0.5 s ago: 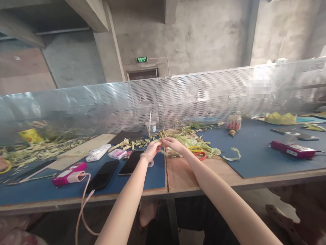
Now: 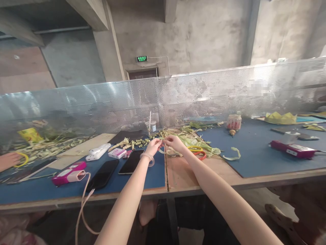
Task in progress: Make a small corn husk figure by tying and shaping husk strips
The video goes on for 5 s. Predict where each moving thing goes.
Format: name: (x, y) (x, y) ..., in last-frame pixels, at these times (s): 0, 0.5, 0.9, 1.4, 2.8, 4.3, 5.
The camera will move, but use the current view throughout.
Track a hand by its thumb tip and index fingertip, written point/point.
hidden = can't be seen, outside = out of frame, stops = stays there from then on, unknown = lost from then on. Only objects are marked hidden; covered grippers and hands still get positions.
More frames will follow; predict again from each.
left hand: (163, 142)/(161, 144) (163, 141)/(163, 143) (165, 146)/(164, 145) (164, 142)/(162, 141) (163, 141)/(161, 134) stops
right hand: (163, 142)/(164, 143) (165, 138)/(166, 139) (167, 137)/(166, 134) (164, 140)/(164, 137) (165, 143)/(161, 135) (164, 142)/(161, 132) (167, 138)/(164, 128)

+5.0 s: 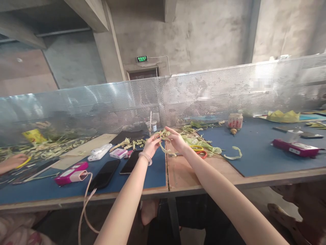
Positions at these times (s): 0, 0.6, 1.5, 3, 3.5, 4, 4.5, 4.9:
small corn husk figure: (163, 136) (163, 136) (163, 138) (164, 139) (164, 139) (161, 140) (156, 143) (162, 141)
left hand: (162, 139)/(161, 133) (163, 139)/(162, 134) (163, 140)/(163, 135) (164, 140)/(164, 136) (165, 141)/(164, 139) (161, 140)/(159, 139) (158, 142)/(156, 142) (164, 143)/(162, 145)
right hand: (168, 138)/(165, 127) (166, 136)/(164, 128) (167, 141)/(161, 131) (164, 135)/(162, 138) (166, 134)/(166, 137) (164, 138)/(166, 140) (160, 144)/(157, 143) (166, 139)/(161, 134)

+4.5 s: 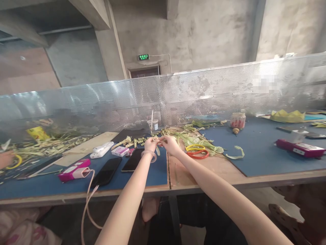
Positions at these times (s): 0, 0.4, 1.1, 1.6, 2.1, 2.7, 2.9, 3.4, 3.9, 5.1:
small corn husk figure: (158, 142) (163, 140) (165, 138) (162, 141) (161, 141) (162, 142) (162, 142) (163, 143) (163, 143) (161, 145)
left hand: (160, 140)/(158, 141) (165, 141)/(164, 144) (168, 142)/(167, 145) (161, 139)/(161, 142) (160, 138)/(161, 139) (162, 140)/(164, 141) stops
right hand: (162, 143)/(159, 141) (168, 137)/(163, 132) (170, 138)/(166, 128) (170, 132)/(170, 130) (171, 134)/(168, 131) (164, 140)/(167, 144) (163, 140)/(163, 140) (161, 141)/(160, 138) (163, 138)/(161, 139) (164, 144)/(160, 146)

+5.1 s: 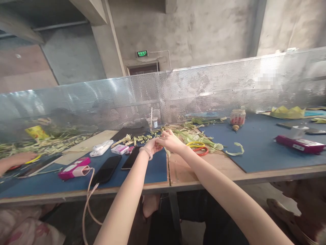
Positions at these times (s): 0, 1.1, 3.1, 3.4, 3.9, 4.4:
right hand: (163, 142)/(160, 144) (164, 143)/(157, 142) (151, 156)/(151, 153) (163, 137)/(164, 136) (163, 139)/(164, 140) (167, 140)/(167, 143)

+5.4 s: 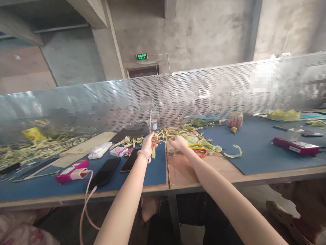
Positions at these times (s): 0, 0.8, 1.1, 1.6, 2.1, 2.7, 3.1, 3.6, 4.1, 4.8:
left hand: (155, 133)/(157, 135) (162, 136)/(163, 139) (161, 135)/(162, 138) (158, 133)/(159, 136) (156, 132)/(159, 135) (156, 132)/(159, 136) (157, 132)/(159, 135) (158, 134)/(161, 137) (157, 133)/(159, 137) (155, 133)/(158, 137)
right hand: (171, 142)/(173, 146) (168, 139)/(163, 140) (167, 140)/(162, 140) (167, 139)/(164, 139) (167, 139)/(164, 139) (167, 134)/(165, 139) (161, 139)/(164, 140) (160, 143)/(162, 142) (161, 142)/(164, 143) (162, 138)/(165, 142)

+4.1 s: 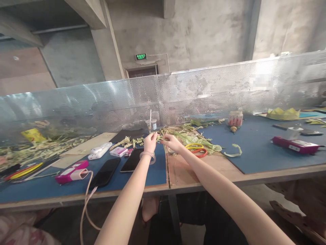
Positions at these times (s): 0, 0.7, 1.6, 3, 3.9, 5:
small corn husk figure: (159, 139) (159, 138) (160, 138) (164, 136) stops
left hand: (156, 133)/(159, 137) (155, 133)/(158, 137) (153, 132)/(156, 136) (162, 140)/(163, 135) (161, 135)/(162, 138) (161, 137)/(163, 133)
right hand: (161, 142)/(164, 143) (162, 138)/(165, 142) (166, 136)/(169, 140) (173, 132)/(172, 134) (172, 130)/(170, 135) (165, 136)/(168, 139)

